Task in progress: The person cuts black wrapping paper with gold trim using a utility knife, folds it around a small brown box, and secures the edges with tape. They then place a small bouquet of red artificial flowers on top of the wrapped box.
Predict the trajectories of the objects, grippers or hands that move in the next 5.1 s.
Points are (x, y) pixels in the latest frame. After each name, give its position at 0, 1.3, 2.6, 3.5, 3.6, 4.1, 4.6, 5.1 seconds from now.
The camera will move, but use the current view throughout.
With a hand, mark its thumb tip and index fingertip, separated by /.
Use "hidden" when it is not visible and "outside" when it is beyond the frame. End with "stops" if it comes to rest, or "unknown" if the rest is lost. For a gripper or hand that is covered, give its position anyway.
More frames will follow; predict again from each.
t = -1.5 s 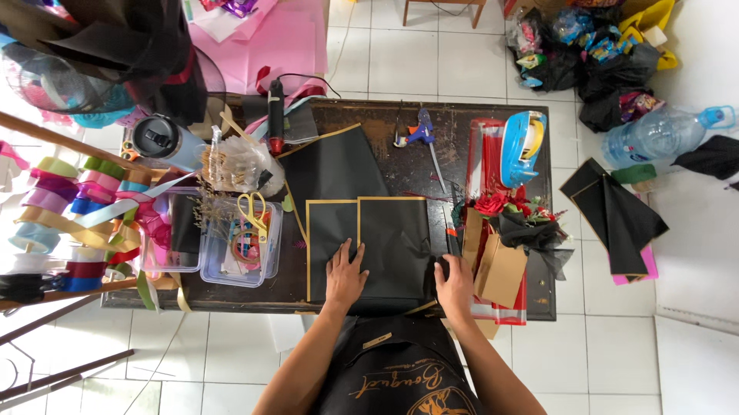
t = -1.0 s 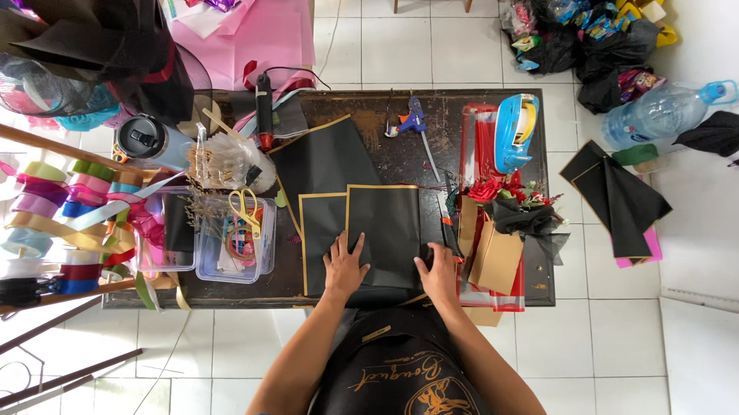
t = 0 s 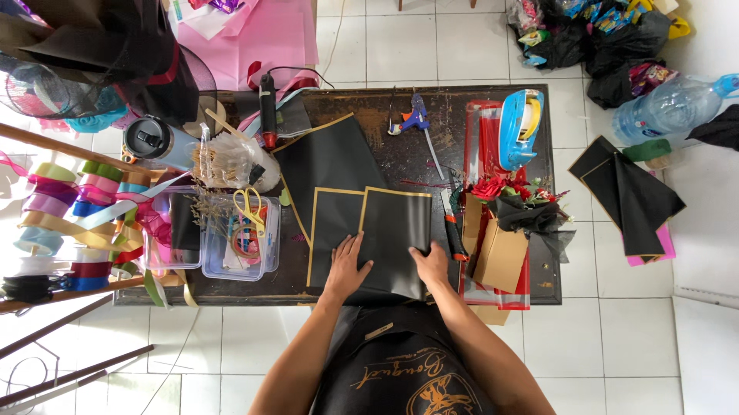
large black wrapping paper with gold trim: (369, 240) (350, 232) (347, 234) (343, 235) (341, 243) (337, 273) (346, 244) (345, 241)
black and orange utility knife: (453, 228) (453, 228) (453, 228) (453, 228) (453, 228) (453, 228) (439, 241) (425, 314)
left hand: (372, 262)/(363, 232) (351, 269)/(342, 236) (415, 233)/(416, 214) (418, 238)/(421, 214) (418, 249)/(421, 221) (406, 270)/(414, 248) (411, 253)/(413, 223) (411, 251)/(410, 226)
right hand: (412, 247)/(427, 247) (376, 253)/(382, 220) (392, 252)/(398, 225) (393, 269)/(403, 245) (394, 282)/(403, 250) (392, 304)/(398, 274) (442, 247)/(454, 235) (431, 314)/(440, 301)

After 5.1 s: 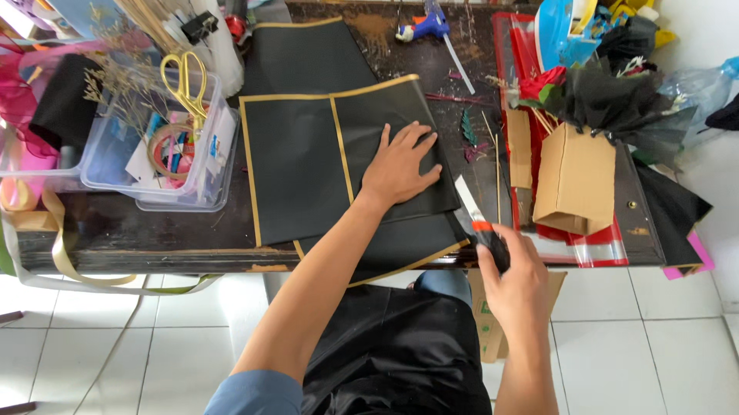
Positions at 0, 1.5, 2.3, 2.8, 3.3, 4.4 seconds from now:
black and orange utility knife: (482, 227) (465, 198) (451, 147) (443, 118) (450, 116) (460, 133)
left hand: (440, 167)/(436, 137) (451, 204)/(444, 141) (436, 161)/(435, 105) (436, 160)/(433, 98) (442, 147)/(430, 101) (432, 132)/(427, 98)
right hand: (483, 245)/(494, 228) (465, 208)/(465, 192) (451, 153)/(451, 139) (451, 129)/(449, 113) (456, 130)/(456, 114) (471, 135)/(462, 123)

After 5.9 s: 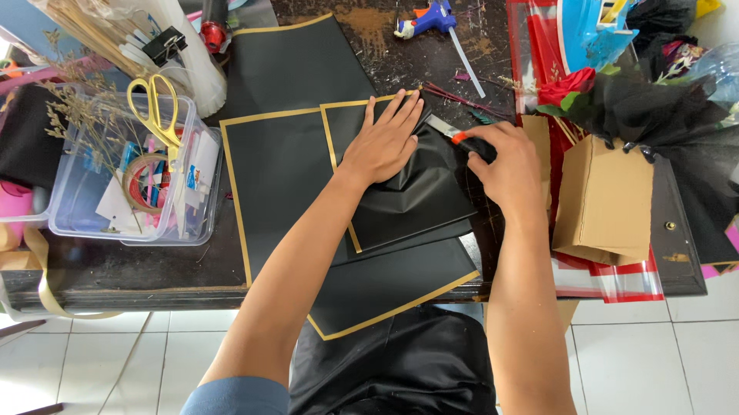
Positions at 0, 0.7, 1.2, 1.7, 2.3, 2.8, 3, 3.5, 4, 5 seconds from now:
large black wrapping paper with gold trim: (329, 187) (323, 187) (331, 190) (336, 198) (326, 210) (255, 282) (142, 345) stops
small black paper piece with gold trim: hidden hidden hidden hidden hidden (387, 207) (381, 210) (391, 218) (346, 245) (333, 240)
black and orange utility knife: (464, 139) (444, 124) (441, 117) (441, 114) (446, 110) (447, 119) (477, 166) stops
red flower bouquet on brown box base: (610, 150) (610, 150) (610, 150) (610, 150) (610, 150) (610, 150) (610, 150) (582, 136) (376, 155) (370, 160)
left hand: (416, 136)/(424, 102) (433, 144)/(425, 105) (432, 143)/(425, 103) (433, 144)/(425, 104) (422, 142)/(423, 111) (339, 166)/(314, 127) (333, 175)/(301, 144) (327, 191)/(297, 211) (311, 202)/(304, 226) (325, 171)/(322, 195)
right hand: (473, 150)/(466, 132) (447, 138)/(446, 121) (444, 130)/(444, 113) (444, 124)/(445, 109) (449, 122)/(454, 107) (458, 137)/(458, 125) (507, 171)/(511, 160) (543, 219)/(597, 200) (362, 240)/(392, 198) (411, 202)/(425, 200)

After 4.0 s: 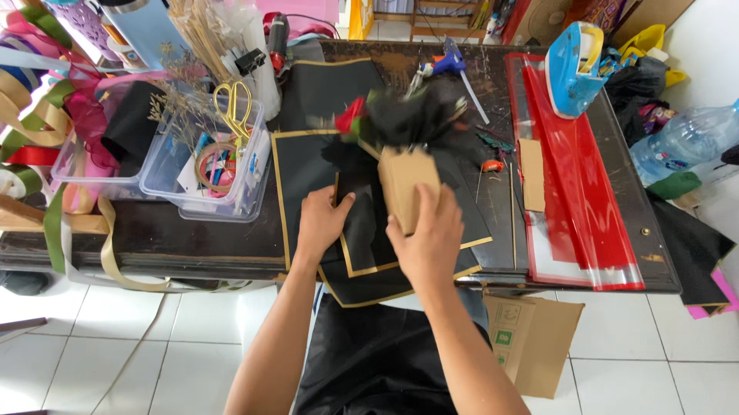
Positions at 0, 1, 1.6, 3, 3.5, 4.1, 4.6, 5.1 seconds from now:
small black paper piece with gold trim: (375, 231) (366, 224) (361, 222) (406, 222) (404, 212) (403, 212) (404, 196) (400, 193)
left hand: (348, 193)/(342, 212) (364, 167)/(361, 185) (400, 173)/(370, 152) (405, 175)/(393, 149) (413, 170)/(397, 156) (402, 170)/(394, 144) (402, 159)/(390, 139) (409, 163)/(402, 147)
right hand: (393, 221)/(421, 184) (433, 194)/(444, 196) (428, 189)/(437, 186) (420, 184)/(415, 159) (430, 188)/(428, 159) (409, 162)/(392, 144) (407, 150)/(398, 136) (411, 168)/(410, 163)

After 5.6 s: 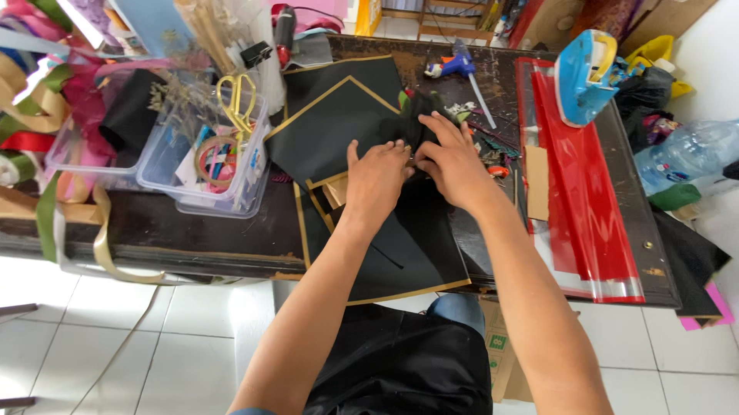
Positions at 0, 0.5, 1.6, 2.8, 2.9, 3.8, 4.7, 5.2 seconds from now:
small black paper piece with gold trim: (410, 198) (412, 202) (418, 198) (411, 211) (415, 210) (437, 158) (415, 202) (414, 197)
red flower bouquet on brown box base: (409, 150) (408, 149) (414, 158) (412, 155) (413, 156) (436, 113) (414, 162) (413, 159)
left hand: (416, 167)/(410, 147) (414, 165)/(408, 148) (414, 159)/(405, 153) (414, 164)/(407, 153) (413, 162)/(406, 149) (425, 127)/(420, 111) (405, 173)/(402, 161) (406, 175)/(405, 165)
right hand: (416, 159)/(422, 158) (413, 166)/(428, 166) (483, 195)/(494, 187) (430, 187)/(420, 168) (439, 195)/(420, 171) outside/(691, 12) (619, 70)/(612, 74) (625, 108)/(622, 112)

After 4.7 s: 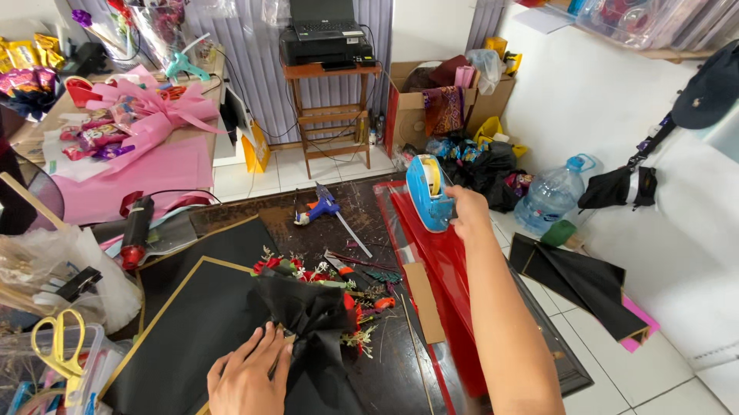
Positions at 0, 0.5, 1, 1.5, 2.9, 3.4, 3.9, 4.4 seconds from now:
small black paper piece with gold trim: (306, 375) (306, 365) (307, 374) (304, 384) (299, 388) (301, 388) stops
blue tape dispenser: (430, 193) (430, 193) (433, 198) (437, 305) (412, 291) stops
right hand: (447, 187)/(445, 189) (466, 212)/(466, 215) (434, 208)/(479, 185) (441, 285)/(497, 257) (304, 355)/(313, 342) (305, 350)/(318, 351) stops

